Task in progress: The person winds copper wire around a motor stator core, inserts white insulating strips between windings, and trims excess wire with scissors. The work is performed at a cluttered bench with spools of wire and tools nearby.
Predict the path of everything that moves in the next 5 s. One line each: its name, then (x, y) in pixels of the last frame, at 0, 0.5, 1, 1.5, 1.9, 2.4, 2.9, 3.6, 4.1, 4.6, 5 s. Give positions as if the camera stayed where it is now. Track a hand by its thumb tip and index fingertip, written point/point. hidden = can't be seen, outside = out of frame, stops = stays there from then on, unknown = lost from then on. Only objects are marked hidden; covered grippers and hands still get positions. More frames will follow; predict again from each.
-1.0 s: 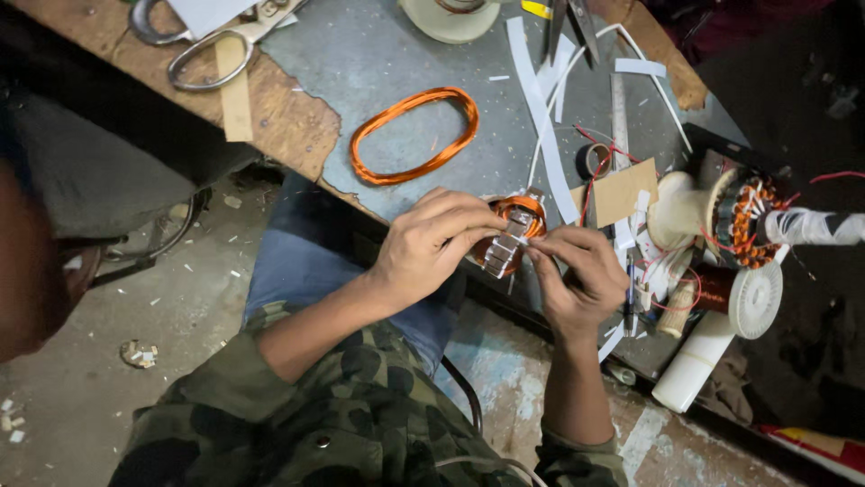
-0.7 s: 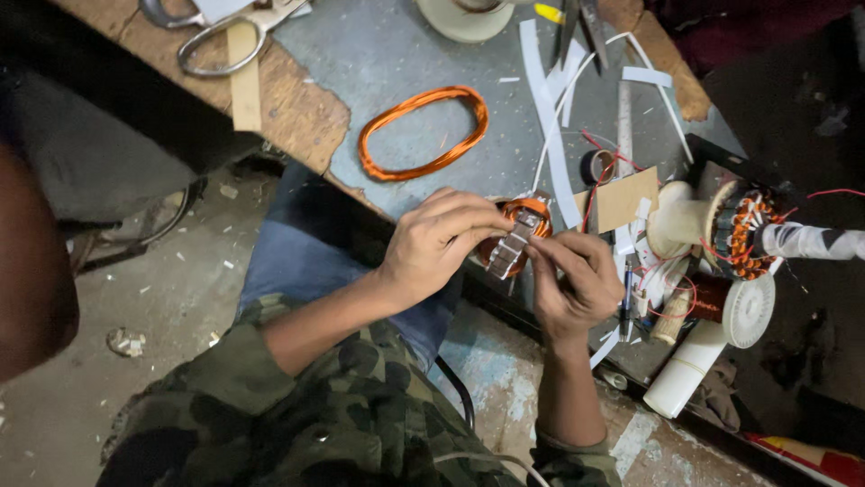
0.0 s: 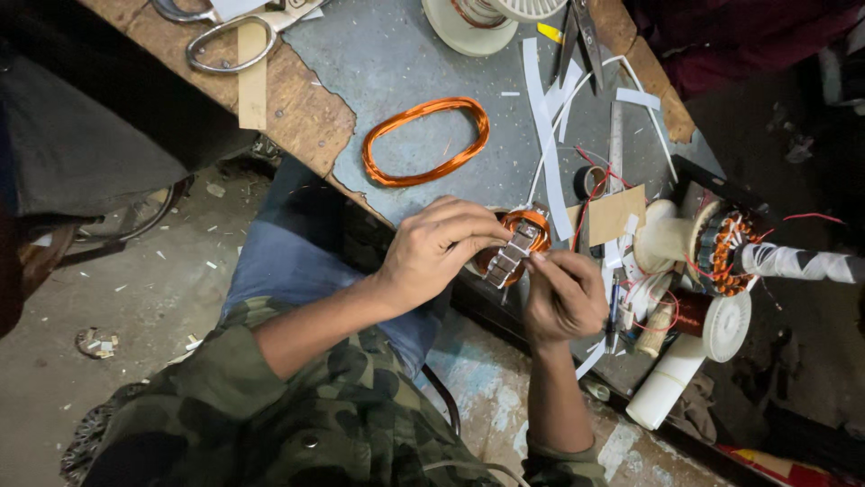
small motor stator core with copper windings: (512, 249) (512, 245) (511, 243) (509, 252) (519, 246) (516, 247) (529, 250) (527, 239) (530, 241) (550, 240) (549, 240)
left hand: (492, 241)/(500, 230) (492, 237)/(499, 225) (486, 235)/(509, 215) (500, 241)/(507, 224) (483, 271)/(475, 228) (495, 290)/(477, 226) (474, 266)/(481, 225) (512, 232)/(514, 219) (513, 235)/(519, 222) (510, 252)/(535, 228) (525, 249)/(567, 200)
right hand: (534, 254)/(543, 252) (530, 252)/(536, 248) (533, 256)/(535, 240) (528, 252)/(553, 220) (482, 275)/(559, 197) (475, 277)/(564, 198) (481, 291)/(563, 210) (532, 258)/(546, 245) (530, 257)/(543, 250) (535, 265)/(560, 244) (536, 256)/(564, 242)

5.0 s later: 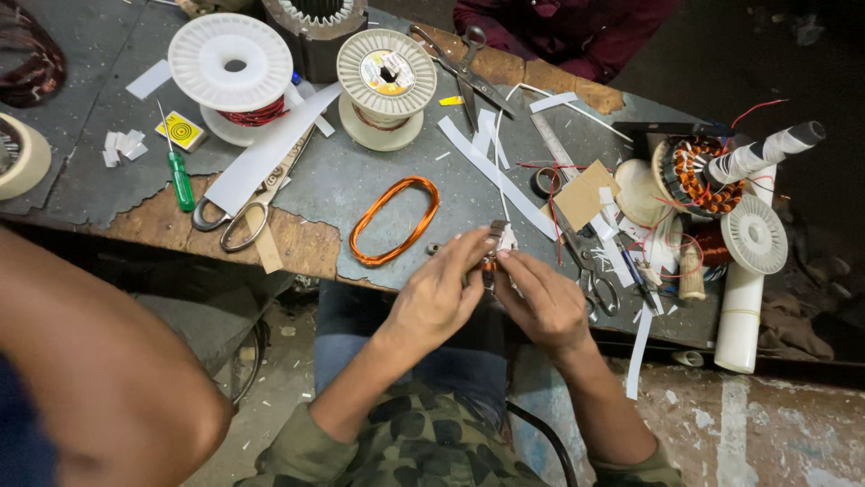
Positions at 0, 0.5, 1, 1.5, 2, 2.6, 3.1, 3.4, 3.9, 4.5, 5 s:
small motor stator core with copper windings: (493, 257) (493, 262) (488, 266) (491, 261) (491, 261) (487, 259) (509, 268) (524, 268) (517, 258) (492, 256) (495, 260)
left hand: (480, 272)/(481, 227) (481, 272)/(483, 239) (486, 273)/(483, 268) (483, 265)/(478, 262) (484, 261)/(479, 258) (481, 257)/(478, 264) (490, 278)/(488, 262) (507, 270)/(507, 254) (483, 260)/(481, 248) stops
right hand: (499, 270)/(505, 253) (502, 272)/(507, 259) (497, 277)/(496, 270) (497, 281)/(489, 280) (491, 286)/(486, 285) (490, 300)/(484, 288) (517, 278)/(524, 264) (523, 282)/(531, 267) (529, 265)/(537, 255) (506, 262)/(511, 252) (505, 263)/(513, 259)

